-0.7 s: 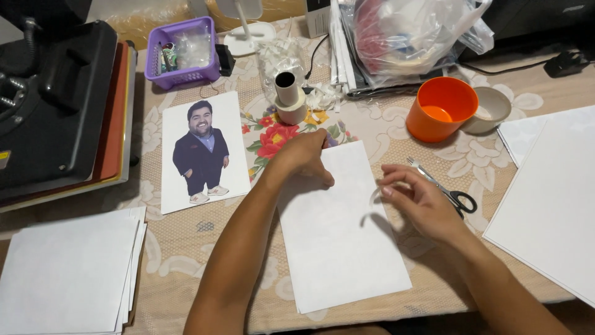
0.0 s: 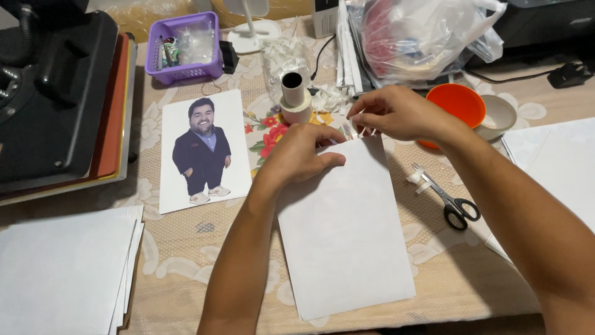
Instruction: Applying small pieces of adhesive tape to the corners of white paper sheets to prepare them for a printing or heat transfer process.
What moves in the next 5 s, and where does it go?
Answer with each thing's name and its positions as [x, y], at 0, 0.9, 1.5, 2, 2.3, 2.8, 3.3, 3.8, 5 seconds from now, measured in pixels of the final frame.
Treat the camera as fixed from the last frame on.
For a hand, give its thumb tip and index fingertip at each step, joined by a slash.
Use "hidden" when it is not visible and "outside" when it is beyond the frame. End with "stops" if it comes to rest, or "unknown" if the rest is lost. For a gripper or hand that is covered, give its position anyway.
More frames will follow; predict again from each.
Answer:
white paper sheet: [346, 226] [344, 229] [340, 228] [342, 228] [340, 227] [340, 227] [339, 229] [336, 228] [320, 167]
small strip of adhesive tape: [351, 128] [371, 122] [357, 130] [356, 136] [357, 137] [358, 148] hidden hidden hidden
left hand: [344, 162]/[344, 142] [346, 161]/[352, 143] [343, 158]/[349, 142] [344, 158]/[348, 141] [343, 158]/[349, 142] [341, 158]/[346, 141] [341, 158]/[347, 142] [346, 156]/[346, 143] [227, 196]/[213, 189]
right hand: [357, 120]/[350, 122] [375, 116]/[368, 121] [363, 128]/[358, 134] [362, 135]/[355, 139] [365, 130]/[351, 124] [356, 145]/[341, 121] [356, 155]/[343, 129] [359, 154]/[345, 143] [410, 194]/[412, 161]

